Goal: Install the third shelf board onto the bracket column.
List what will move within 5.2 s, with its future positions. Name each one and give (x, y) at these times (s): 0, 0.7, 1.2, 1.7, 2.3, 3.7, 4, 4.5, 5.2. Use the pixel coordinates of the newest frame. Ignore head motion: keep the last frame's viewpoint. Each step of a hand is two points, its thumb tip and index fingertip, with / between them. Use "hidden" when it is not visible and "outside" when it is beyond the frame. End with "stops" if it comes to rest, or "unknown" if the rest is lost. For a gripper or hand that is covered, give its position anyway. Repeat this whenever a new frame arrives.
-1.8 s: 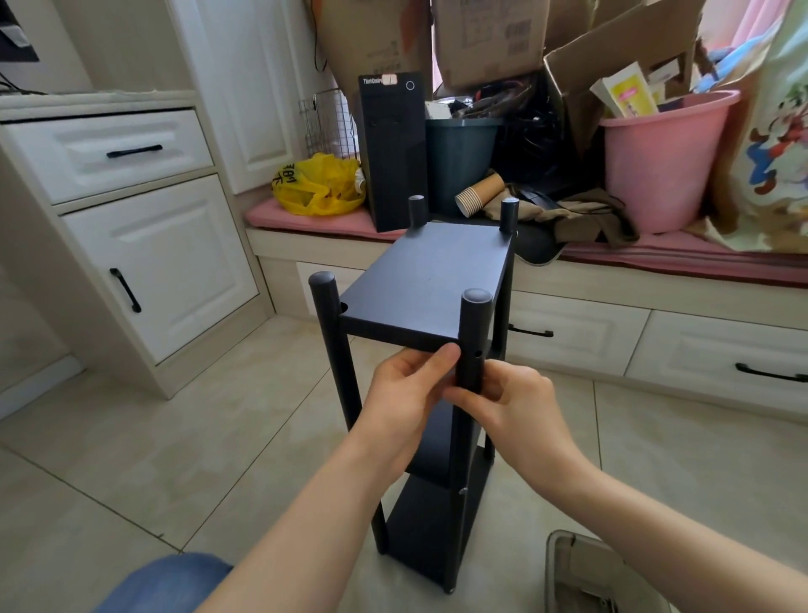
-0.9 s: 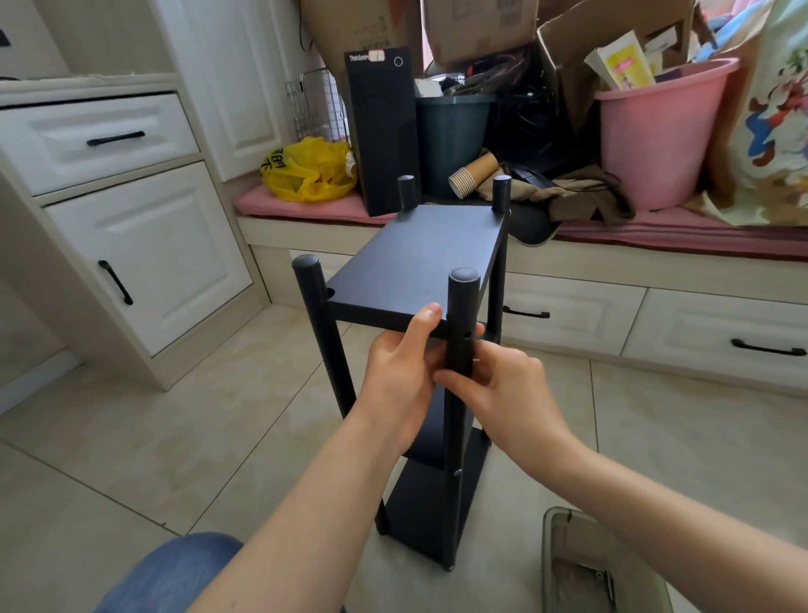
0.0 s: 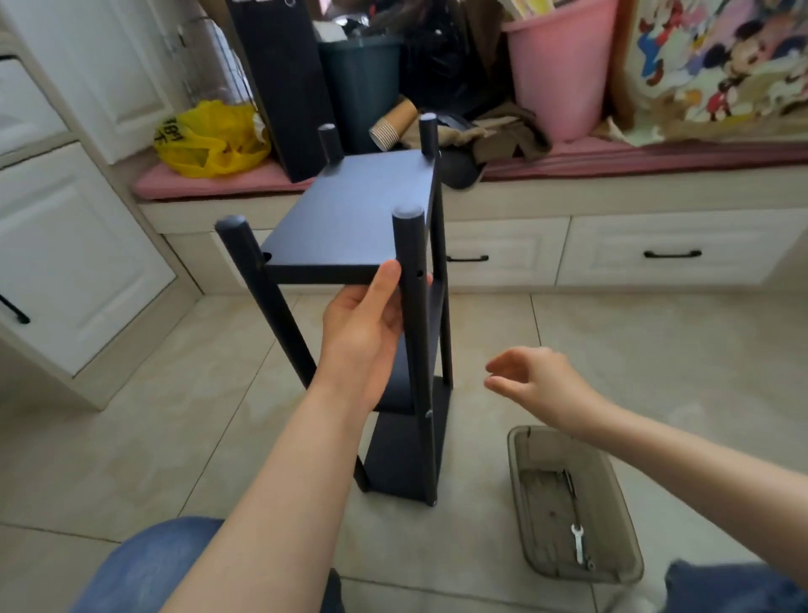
black three-tier shelf rack: (379, 322) (394, 322) (394, 320) (391, 307) (408, 288) (368, 343) stops
translucent gray plastic bin: (572, 503) (570, 501) (527, 519) (517, 514) stops
silver bolt: hidden hidden hidden hidden hidden (445, 299) (438, 291) (432, 279) (437, 283)
left hand: (397, 264)/(417, 259) (402, 281)/(418, 274) (403, 280)/(419, 273) (409, 283)/(417, 270) (415, 283)/(429, 270) (392, 261)/(413, 265) (396, 264)/(418, 270) stops
right hand: (481, 380)/(483, 368) (505, 525)/(528, 519) (473, 549)/(483, 533) (530, 497)/(523, 499) (522, 501)/(513, 492) (457, 293)/(450, 297) (453, 292)/(447, 287) (433, 289)/(430, 268) (441, 298)/(437, 272)

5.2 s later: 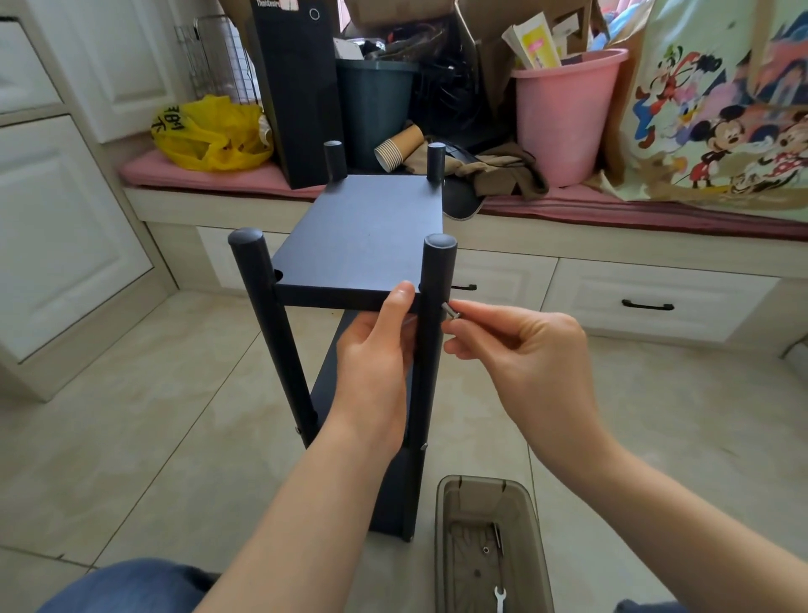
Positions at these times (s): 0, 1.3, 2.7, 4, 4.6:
black three-tier shelf rack: (370, 360) (370, 357) (386, 364) (384, 363) (400, 354)
left hand: (404, 288)/(426, 295) (405, 284)/(432, 294) (438, 315)/(403, 288) (438, 300)/(419, 260) (438, 296)/(419, 263)
right hand: (452, 327)/(450, 299) (459, 309)/(449, 310) (437, 312)/(424, 274) (459, 291)/(442, 306) (474, 516)/(473, 523)

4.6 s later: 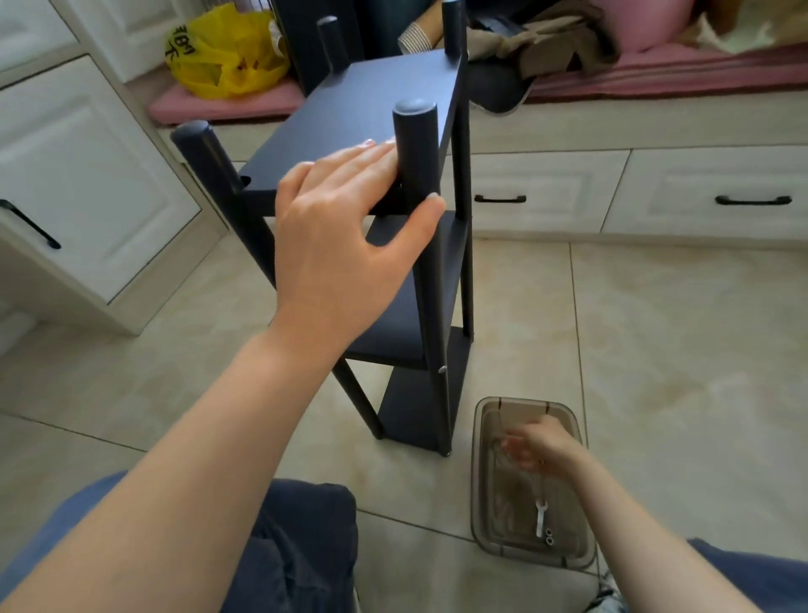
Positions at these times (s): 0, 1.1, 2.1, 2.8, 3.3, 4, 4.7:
black three-tier shelf rack: (394, 265) (419, 255) (352, 263) (252, 271) (287, 295) (332, 333) (345, 335)
silver bolt: hidden (432, 197) (374, 166) (236, 260) (177, 301) (260, 421) (277, 435)
small silver nut: hidden hidden hidden hidden hidden (324, 360) (337, 371)
left hand: (430, 188)/(410, 150) (430, 188)/(418, 159) (375, 162)/(375, 136) (145, 170)/(150, 153) (172, 303)/(179, 288) (258, 426)/(260, 414) (278, 439)/(260, 397)
right hand: (511, 436)/(511, 442) (531, 463)/(521, 463) (445, 260)/(434, 262) (279, 229)/(286, 234) (290, 279)/(290, 276) (324, 368)/(326, 361) (337, 377)/(339, 371)

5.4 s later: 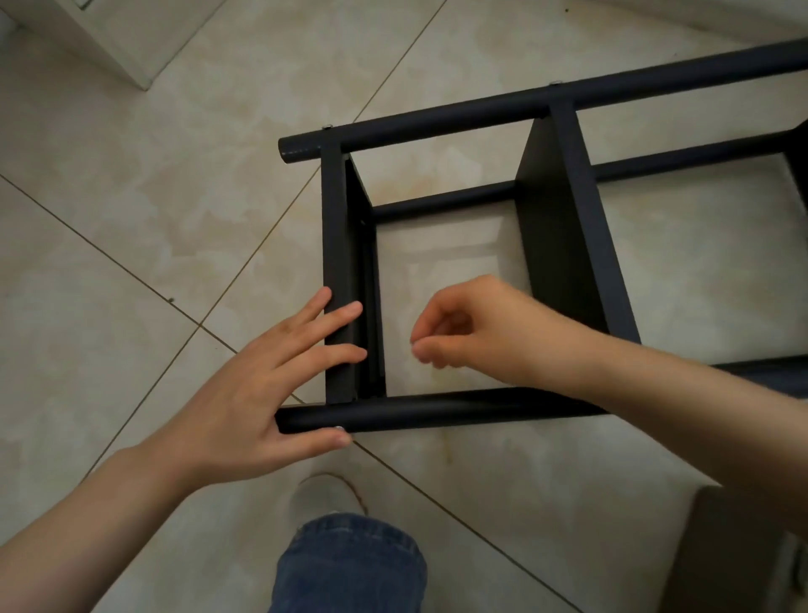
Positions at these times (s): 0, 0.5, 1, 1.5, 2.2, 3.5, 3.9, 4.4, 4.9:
black three-tier shelf rack: (574, 246) (575, 250) (572, 248) (571, 250) (563, 247) (561, 241) stops
left hand: (356, 432)/(368, 352) (358, 436)/(368, 343) (358, 426)/(359, 320) (360, 429)/(364, 325) stops
right hand: (408, 346)/(408, 343) (347, 379)/(344, 388) (350, 384)/(346, 395) (351, 389)/(347, 400) (354, 394)/(354, 403) (353, 407)/(359, 405) (358, 404)/(356, 401) (357, 404)/(359, 403) (358, 405)/(363, 406)

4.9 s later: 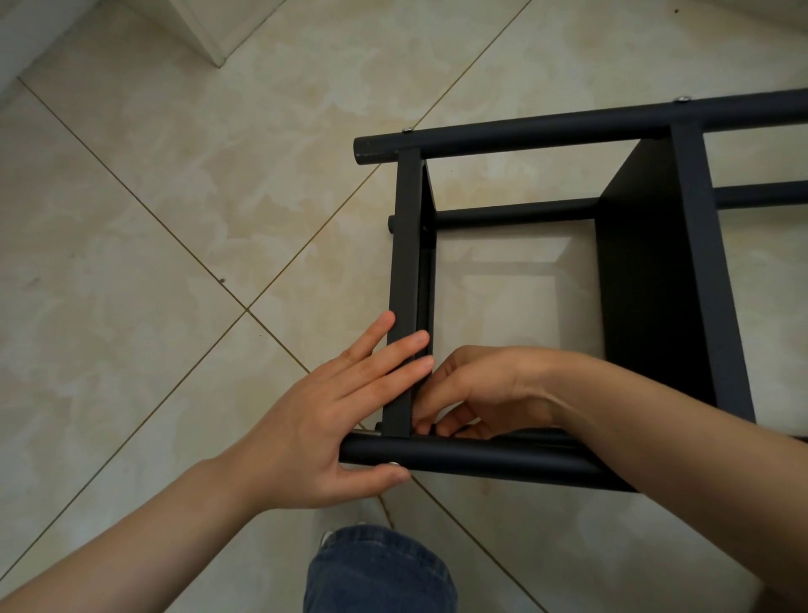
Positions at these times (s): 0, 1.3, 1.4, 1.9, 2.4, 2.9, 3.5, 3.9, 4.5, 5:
right hand: (408, 427)/(416, 432) (404, 429)/(401, 434) (403, 428)/(398, 432) (406, 426)/(411, 433) (406, 428)/(413, 434) (403, 428)/(402, 431) (405, 417)/(414, 436) (405, 426)/(412, 437) (401, 426)/(405, 436) (406, 426)/(399, 434)

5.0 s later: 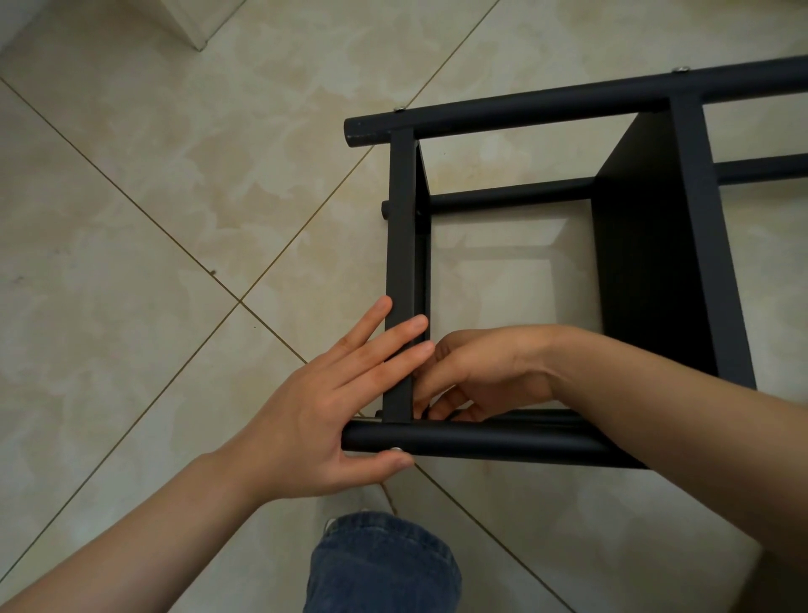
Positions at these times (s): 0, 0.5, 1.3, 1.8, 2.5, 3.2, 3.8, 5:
black three-tier shelf rack: (667, 253) (668, 255) (673, 270) (695, 277) outside hidden hidden hidden
silver bolt: (396, 449) (397, 449) (397, 448) (406, 431) (425, 397) hidden hidden hidden
left hand: (417, 442)/(426, 334) (417, 443)/(426, 335) (416, 444)/(414, 340) (404, 451)/(412, 420) (387, 404)/(396, 336) unknown
right hand: (407, 412)/(400, 420) (404, 415)/(397, 422) (402, 404)/(399, 417) (443, 408)/(442, 413) (565, 424)/(502, 362) unknown

